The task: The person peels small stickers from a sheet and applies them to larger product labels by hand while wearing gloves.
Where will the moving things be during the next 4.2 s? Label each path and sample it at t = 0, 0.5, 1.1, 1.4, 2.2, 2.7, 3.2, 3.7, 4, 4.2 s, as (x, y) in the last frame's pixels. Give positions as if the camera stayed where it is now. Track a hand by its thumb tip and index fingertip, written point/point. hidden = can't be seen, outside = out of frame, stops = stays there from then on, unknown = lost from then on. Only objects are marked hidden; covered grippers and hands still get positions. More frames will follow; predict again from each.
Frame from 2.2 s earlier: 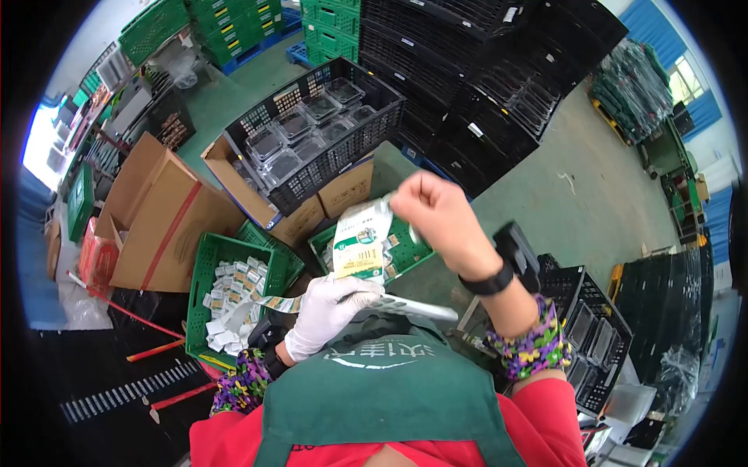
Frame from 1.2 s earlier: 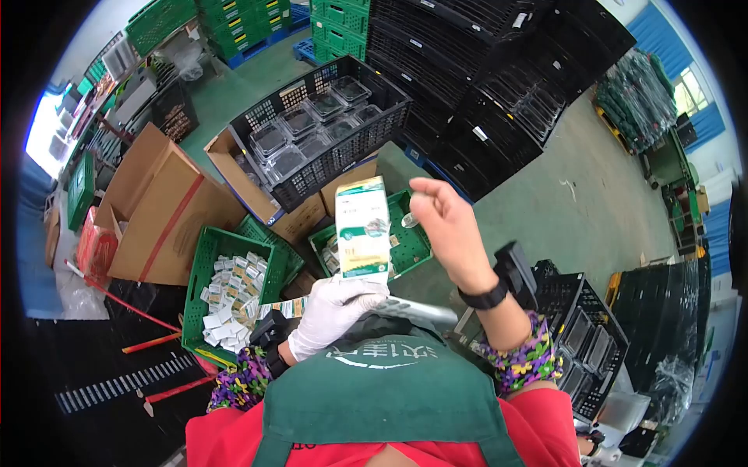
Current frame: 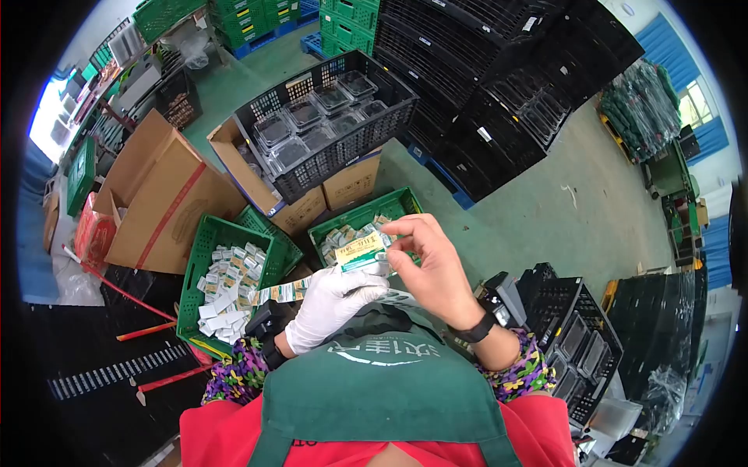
long strip of green and yellow product labels: (360, 251) (363, 258) (346, 235) (349, 238) (359, 250) (358, 248) (356, 254) (353, 251) (376, 230) (358, 249)
sheet of small round stickers: (395, 300) (408, 299) (379, 275) (381, 284) (399, 296) (405, 292) (400, 293) (402, 299) (402, 312) (398, 295)
left hand: (382, 294)/(383, 282) (389, 306)/(388, 296) (358, 254)/(358, 250) (360, 253)/(363, 247) (379, 292)/(379, 280) (385, 299)/(386, 282) (376, 289)/(376, 279) (376, 293)/(377, 279) (385, 303)/(387, 294) (376, 288)/(376, 279)
right hand: (395, 253)/(385, 231) (382, 247)/(375, 243) (404, 262)/(412, 251) (386, 268)/(387, 264) (390, 231)/(399, 241) (373, 249)/(383, 256) (397, 234)/(396, 211) (370, 261)/(375, 255) (409, 199)/(407, 192) (396, 241)/(391, 212)

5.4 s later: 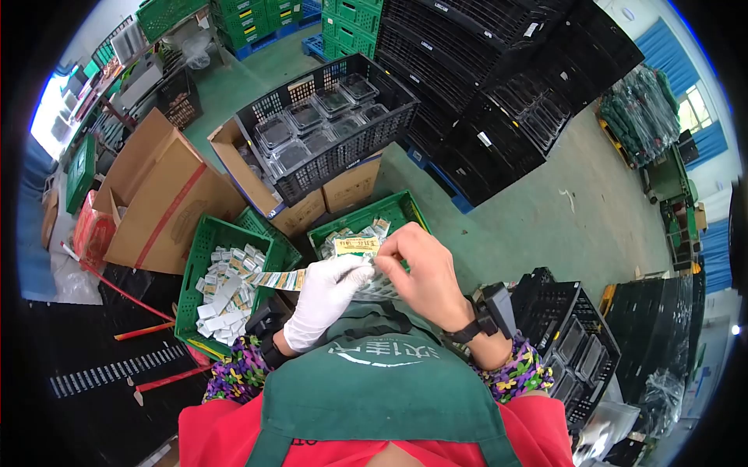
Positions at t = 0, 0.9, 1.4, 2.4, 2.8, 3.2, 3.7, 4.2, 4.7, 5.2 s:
long strip of green and yellow product labels: (355, 248) (349, 248) (350, 247) (329, 232) (329, 230) (336, 229) (374, 257) (357, 251) (365, 252) (356, 255)
sheet of small round stickers: (376, 287) (384, 289) (400, 293) (392, 265) (388, 273) (387, 275) (420, 311) (403, 285) (411, 299) (395, 293)
left hand: (367, 271)/(369, 265) (368, 284)/(369, 273) (364, 280)/(367, 266) (330, 238)/(332, 229) (330, 239)/(332, 233) (333, 237)/(336, 235) (381, 292)/(388, 282) (377, 288)/(376, 280) (381, 294)/(382, 285) (374, 291)/(376, 282)
right hand: (380, 261)/(388, 253) (376, 251)/(382, 255) (395, 241)/(399, 238) (440, 256)/(444, 239) (446, 246)/(455, 259) (444, 258)/(444, 248) (386, 234)/(385, 241) (399, 220)/(403, 228) (375, 266)/(386, 264) (395, 246)/(394, 226)

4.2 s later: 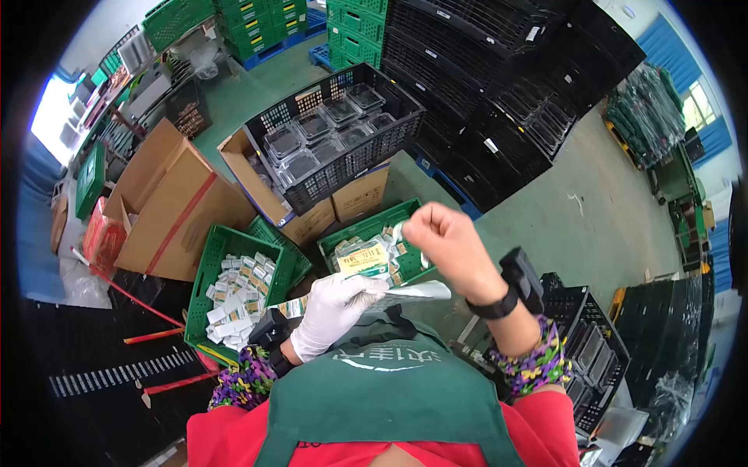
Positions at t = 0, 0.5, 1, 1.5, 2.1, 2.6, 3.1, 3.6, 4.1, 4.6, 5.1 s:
long strip of green and yellow product labels: (362, 259) (370, 260) (362, 262) (365, 264) (361, 260) (361, 267) (333, 241) (339, 239) (400, 241) (366, 255) (400, 236)
sheet of small round stickers: (408, 292) (415, 306) (400, 300) (415, 311) (392, 312) (387, 310) (384, 287) (376, 287) (413, 330) (396, 301) (413, 330)
left hand: (382, 295)/(382, 287) (386, 300)/(387, 292) (379, 298)/(382, 289) (381, 305)/(383, 295) (378, 295)/(381, 286) (381, 299)/(384, 287) (337, 249)/(339, 247) (343, 251)/(346, 248) (386, 316)/(388, 308) (381, 294)/(381, 283) (393, 318)/(395, 311)
right hand: (403, 228)/(406, 236) (380, 273)/(391, 271) (399, 253)/(398, 234) (382, 275)/(391, 270) (393, 265)/(388, 250) (383, 273)/(389, 266) (429, 286)/(436, 277) (420, 267)/(424, 262) (428, 164)/(423, 172) (390, 266)/(396, 270) (423, 197)/(418, 208)

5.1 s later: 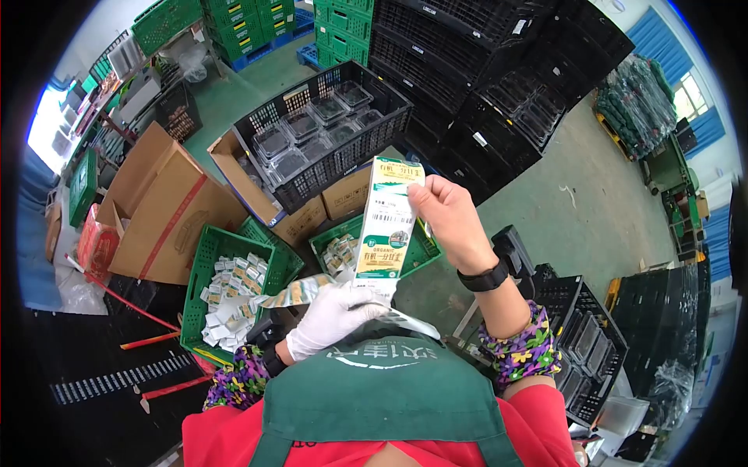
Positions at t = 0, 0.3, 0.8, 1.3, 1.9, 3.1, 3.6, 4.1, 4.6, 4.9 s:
long strip of green and yellow product labels: (387, 228) (353, 254) (355, 263) (359, 252) (353, 255) (368, 247) (339, 248) (350, 248) (348, 253) (346, 257)
sheet of small round stickers: (403, 322) (389, 297) (394, 290) (403, 305) (401, 303) (406, 318) (382, 296) (406, 311) (382, 297) (390, 292)
left hand: (383, 311)/(385, 303) (372, 290)/(373, 279) (376, 305)/(380, 289) (371, 298)/(373, 288) (366, 294)/(367, 280) (374, 296)/(379, 288) (360, 288)/(362, 276) (375, 297)/(380, 285) (372, 294)/(370, 280) (374, 295)/(371, 279)
right hand: (408, 187)/(403, 199) (386, 247)/(385, 228) (368, 260)/(375, 263) (406, 224)/(405, 202) (376, 253)/(379, 262) (374, 214)/(374, 219) (371, 255)/(377, 258) (369, 247)/(378, 253) (372, 255)/(369, 236) (369, 251)/(378, 242)

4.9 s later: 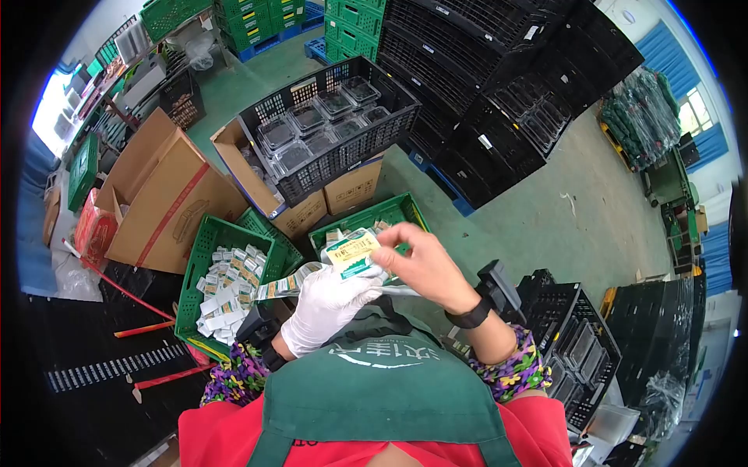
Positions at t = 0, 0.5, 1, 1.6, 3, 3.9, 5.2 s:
long strip of green and yellow product labels: (353, 253) (363, 252) (356, 247) (355, 249) (351, 248) (312, 237) (377, 227)
sheet of small round stickers: (396, 291) (395, 298) (387, 292) (388, 288) (390, 305) (350, 280) (424, 274)
left hand: (380, 293)/(378, 277) (369, 286)/(371, 276) (365, 280)/(366, 270) (356, 267)/(356, 262) (370, 295)/(373, 280) (309, 251)/(314, 243) (371, 235)/(375, 230)
right hand: (378, 248)/(386, 240) (400, 234)/(397, 215) (397, 237)/(396, 223) (402, 243)/(403, 245) (374, 257)/(383, 251) (401, 240)/(410, 232) (483, 253)/(484, 241)

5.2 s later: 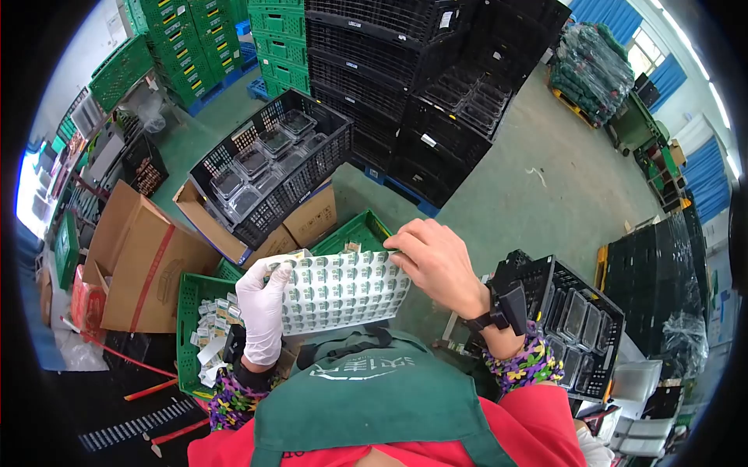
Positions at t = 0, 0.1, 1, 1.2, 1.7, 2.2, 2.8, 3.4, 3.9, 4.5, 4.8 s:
long strip of green and yellow product labels: (292, 256) (295, 253) (311, 255) (300, 273) (299, 276) (319, 253) (301, 279) (318, 263) (302, 283) (280, 270) (286, 268)
sheet of small round stickers: (342, 291) (345, 294) (369, 322) (352, 307) (356, 312) (365, 323) (342, 318) (369, 335) (342, 318) (328, 306) (331, 308)
left hand: (287, 265)/(293, 259) (290, 263)/(294, 256) (334, 314)/(336, 305) (322, 304)/(322, 294) (325, 306)/(324, 297) (343, 326)/(344, 315) (333, 311)/(330, 301) (340, 328)/(342, 319) (329, 317)/(327, 304) (289, 282)/(291, 270) (290, 279)/(293, 271)
right hand: (400, 257)/(395, 245) (401, 257)/(397, 250) (321, 182)/(325, 189) (329, 256)/(338, 261) (324, 269)/(336, 270) (320, 225)/(313, 230) (324, 275)/(325, 254) (345, 229)/(344, 214) (334, 271)/(332, 253) (369, 285)/(376, 275) (366, 276)/(361, 262)

